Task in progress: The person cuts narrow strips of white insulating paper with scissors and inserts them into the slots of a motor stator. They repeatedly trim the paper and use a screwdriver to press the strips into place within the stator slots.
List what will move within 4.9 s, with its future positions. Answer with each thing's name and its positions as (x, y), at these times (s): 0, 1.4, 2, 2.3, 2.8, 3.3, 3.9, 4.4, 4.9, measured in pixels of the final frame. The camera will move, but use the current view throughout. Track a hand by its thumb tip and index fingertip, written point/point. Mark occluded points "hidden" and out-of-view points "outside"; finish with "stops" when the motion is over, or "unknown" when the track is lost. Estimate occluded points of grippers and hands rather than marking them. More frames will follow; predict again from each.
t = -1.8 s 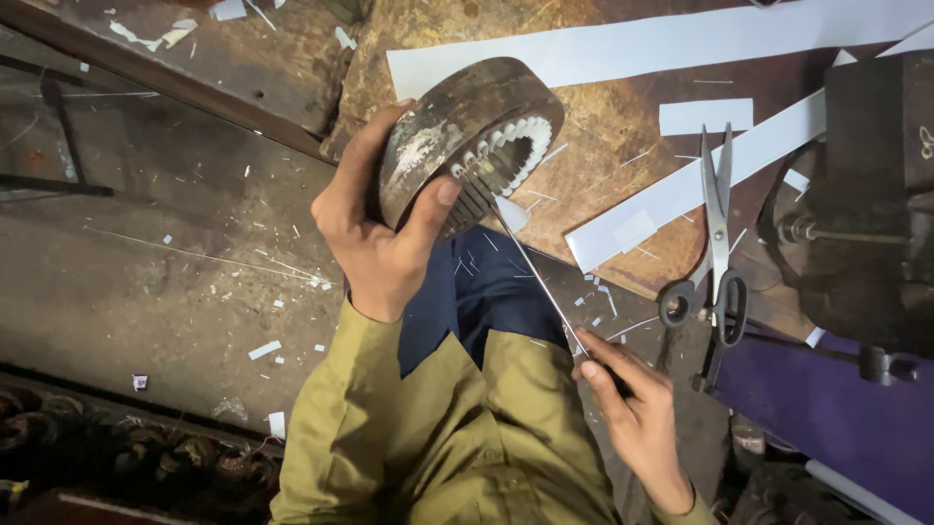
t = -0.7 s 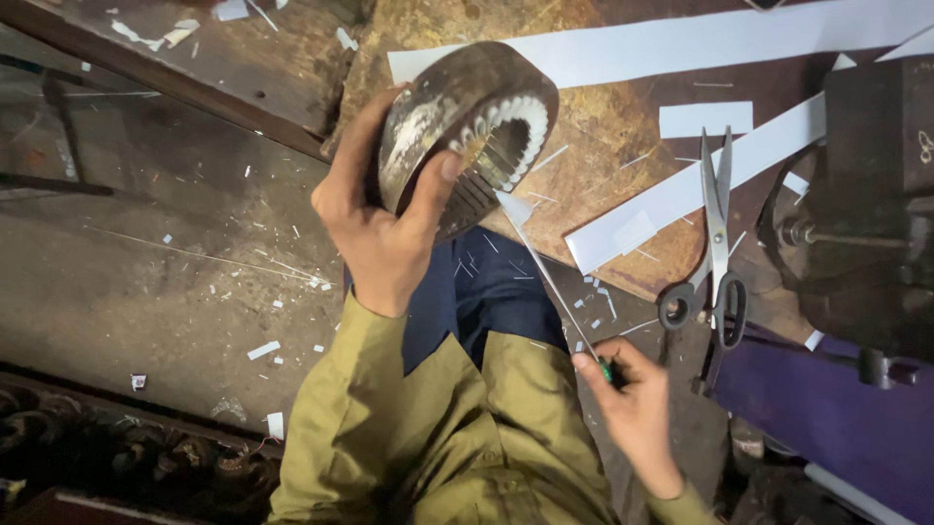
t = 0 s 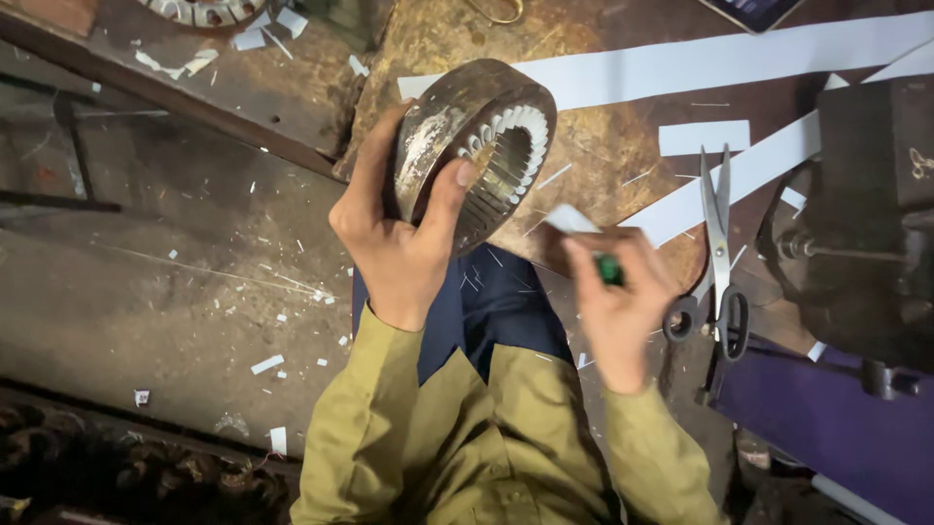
metal motor stator ring: (474, 155) (515, 211) (528, 208) (555, 197) (580, 181) (580, 181) (580, 181) (580, 181) (558, 161)
green-handled screwdriver: (603, 265) (557, 314) (587, 325) (730, 268) (682, 159) (685, 146) (680, 165) stops
small white paper piece: (571, 222) (631, 201) (631, 201) (631, 201) (631, 201) (626, 208) (565, 305) (596, 283) (544, 221)
left hand: (461, 164)/(408, 122) (523, 261)/(466, 185) (524, 261)/(472, 183) (548, 239)/(498, 166) (533, 282)/(487, 200) (519, 276)/(493, 219) (536, 312)/(537, 298) (565, 289)/(573, 266) (566, 176)/(534, 113)
right hand: (568, 236)/(584, 237) (570, 348)/(565, 320) (604, 369)/(601, 339) (730, 312)/(746, 292) (627, 215)/(645, 197) (610, 221)/(630, 200) (578, 311)/(578, 301) (570, 299)/(590, 275) (547, 234)/(551, 222)

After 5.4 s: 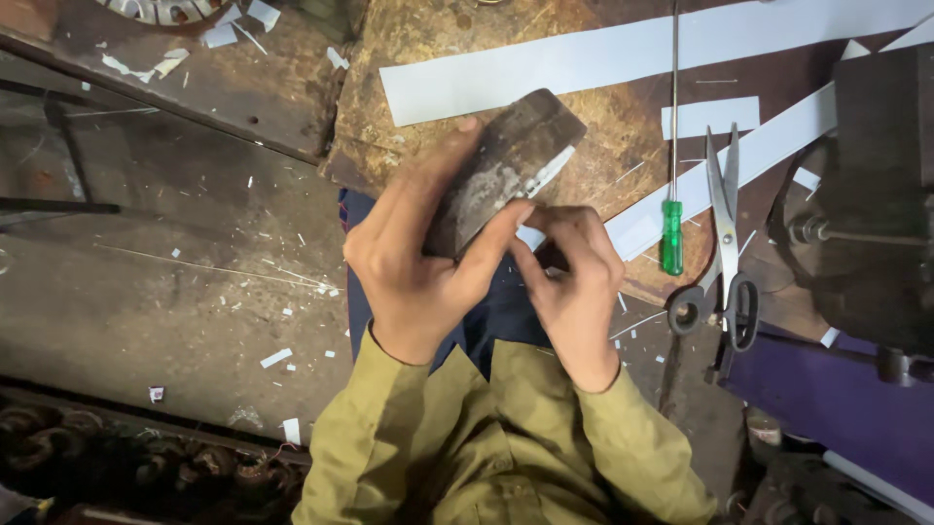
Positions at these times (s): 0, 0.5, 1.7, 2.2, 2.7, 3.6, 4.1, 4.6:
metal motor stator ring: (506, 172) (507, 178) (541, 193) (533, 193) stops
black-handled scissors: (727, 239) (727, 239) (727, 239) (727, 239) (716, 254) (643, 338) (557, 355) (547, 347)
long white paper strip: (706, 179) (706, 179) (706, 179) (706, 179) (677, 204) (675, 207) (664, 216) (659, 215)
left hand: (522, 197)/(466, 128) (529, 205)/(471, 144) (458, 195)/(478, 125) (397, 212)/(411, 140) (548, 271)/(551, 289) (526, 292)/(531, 296) (519, 303)/(525, 314) (511, 307)/(517, 318)
right hand: (517, 242)/(536, 224) (528, 238)/(542, 231) (551, 304)/(563, 271) (556, 327)/(568, 288) (695, 327)/(744, 307) (626, 439)/(607, 406) (564, 441)/(558, 401) (553, 422)/(559, 405)

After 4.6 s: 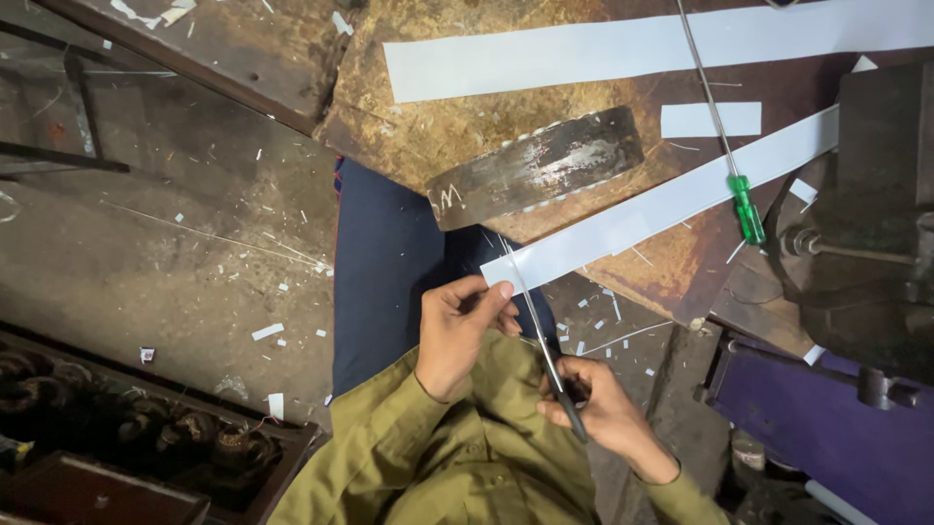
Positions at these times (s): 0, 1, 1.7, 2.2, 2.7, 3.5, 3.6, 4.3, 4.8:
metal motor stator ring: (534, 168) (534, 168) (534, 168) (534, 168) (568, 159) (498, 158) (499, 162) (496, 159) (519, 164)
black-handled scissors: (541, 337) (698, 233) (708, 237) stops
long white paper strip: (661, 206) (693, 195) stops
small white paper piece: hidden (514, 301) (534, 322) (549, 324) (544, 258) (524, 225) (521, 230) (508, 217) hidden
left hand: (506, 287)/(513, 300) (521, 312)/(501, 335) (509, 317)/(509, 307) (521, 317)/(524, 308) (639, 171)/(642, 73) (509, 181)/(452, 112) (514, 188)/(452, 115) (500, 187)/(445, 108) (501, 215)/(472, 122)
right hand: (542, 411)/(549, 395) (674, 313)/(704, 290) (559, 327)/(539, 307) (562, 344)/(565, 311) (547, 248)/(558, 235) (514, 223)/(529, 210) (513, 236)/(530, 218) (519, 230)/(529, 220) (526, 222)/(543, 219)

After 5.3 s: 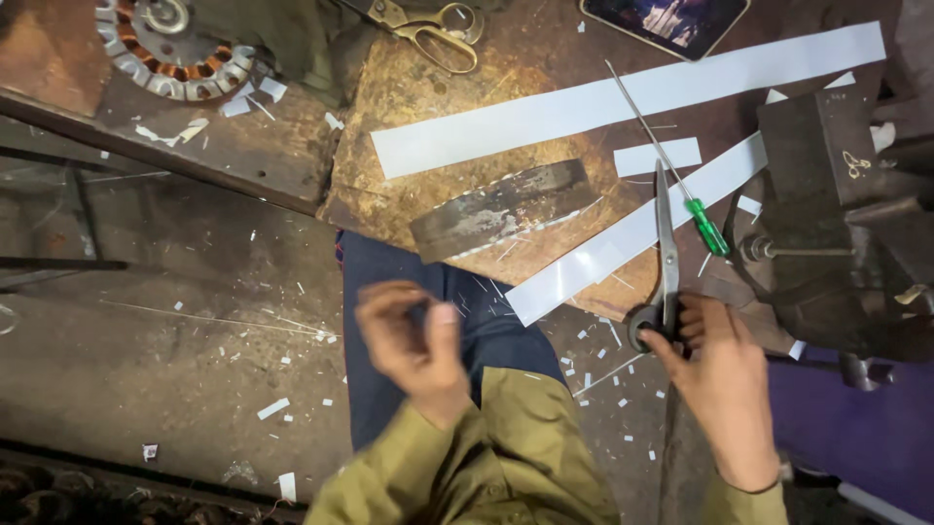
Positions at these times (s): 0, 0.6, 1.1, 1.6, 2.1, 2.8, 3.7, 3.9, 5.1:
black-handled scissors: (668, 262) (587, 409) (560, 385) (545, 372) (545, 374) (642, 271) (630, 277) (630, 277) (547, 454)
long white paper strip: (639, 229) (611, 233) (611, 232) (612, 236) (610, 238) (629, 236) stops
small white paper piece: hidden hidden hidden hidden hidden (513, 368) (519, 380) (518, 379) (479, 388)
left hand: (451, 299)/(421, 288) (502, 317)/(510, 319) (499, 330)/(507, 337) (499, 336)/(507, 344) (495, 340)/(503, 351) (521, 378)/(505, 397) (500, 387)/(501, 376) (501, 387)/(498, 376) (482, 387)/(472, 369)
right hand: (648, 330)/(685, 296) (614, 498)/(592, 466) (581, 462)/(566, 423) (552, 445)/(559, 424) (562, 442)/(566, 433) (624, 350)/(678, 338) (535, 386)/(528, 373) (534, 385)/(527, 372) outside/(548, 472)

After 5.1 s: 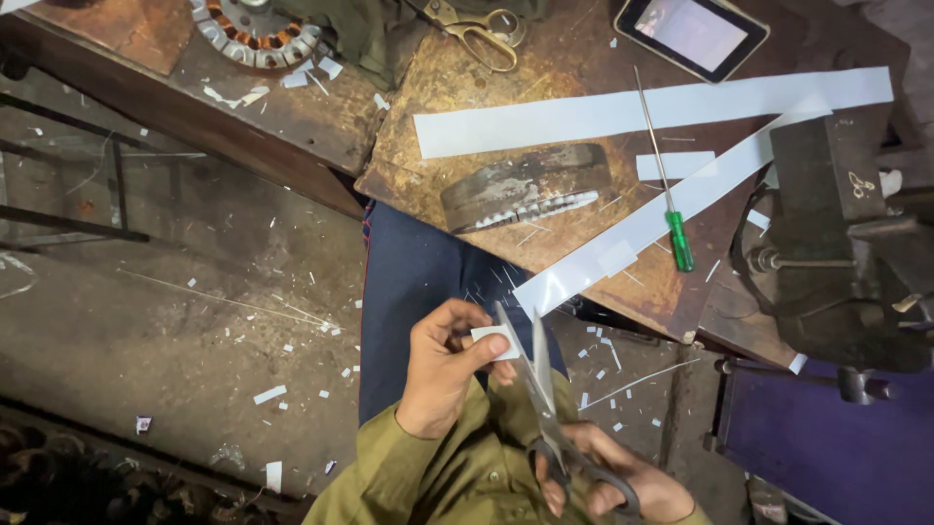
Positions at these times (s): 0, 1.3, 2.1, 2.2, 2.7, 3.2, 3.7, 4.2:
metal motor stator ring: (525, 187) (525, 187) (525, 187) (525, 187) (525, 187) (525, 187) (550, 167) (558, 173)
black-handled scissors: (549, 416) (545, 406) (648, 257) stops
small white paper piece: (495, 343) (495, 351) (528, 333) (529, 337) (514, 339) (550, 268) (560, 233) hidden
left hand: (499, 340)/(490, 326) (503, 344)/(507, 335) (504, 335)/(499, 329) (510, 336)/(509, 329) (498, 331)/(500, 333) (531, 242)/(499, 191) (566, 171)/(539, 113) (581, 185)/(548, 121)
right hand: (603, 504)/(545, 442) (564, 491)/(563, 462) (538, 354)/(544, 327) (537, 345)/(538, 336) (533, 338)/(535, 329) (548, 277)/(562, 261) (547, 229)/(558, 223) (551, 244)/(561, 225)

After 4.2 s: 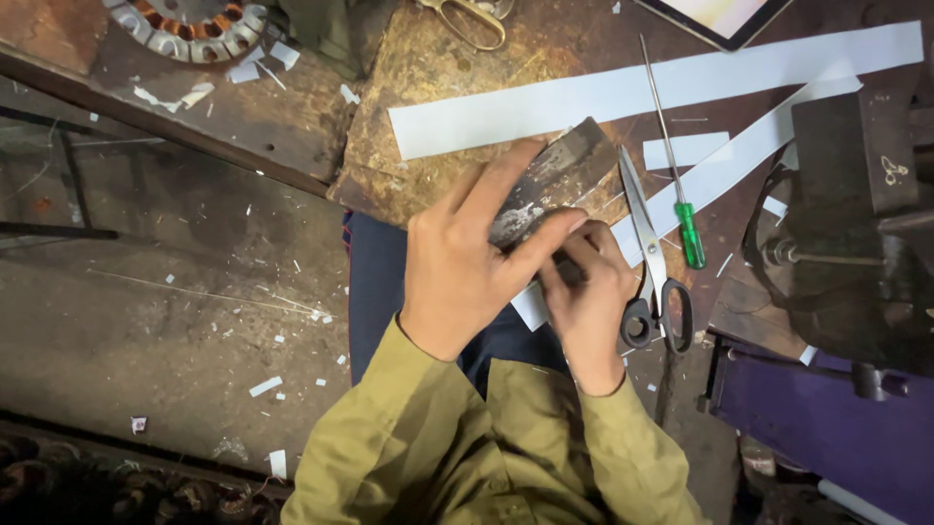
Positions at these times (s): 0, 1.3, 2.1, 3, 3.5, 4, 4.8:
metal motor stator ring: (547, 187) (539, 203) (530, 215) stops
black-handled scissors: (651, 248) (651, 248) (645, 313) (563, 382) (583, 380) (621, 313) (571, 376)
long white paper strip: (654, 219) (654, 219) (657, 233) (647, 244) (661, 237) stops
small white paper piece: hidden hidden hidden hidden (503, 338) (548, 388) (524, 395)
left hand: (575, 216)/(531, 137) (556, 246)/(533, 159) (527, 324)/(537, 328) (511, 337)/(520, 355) (510, 350)/(515, 348) (544, 403)/(526, 372) (532, 403)/(524, 385)
right hand: (543, 252)/(554, 232) (538, 240)/(562, 244) (649, 370)/(679, 336) (567, 455)/(576, 439) (573, 455)/(576, 431) (568, 388)/(581, 358) (550, 473)/(537, 425)

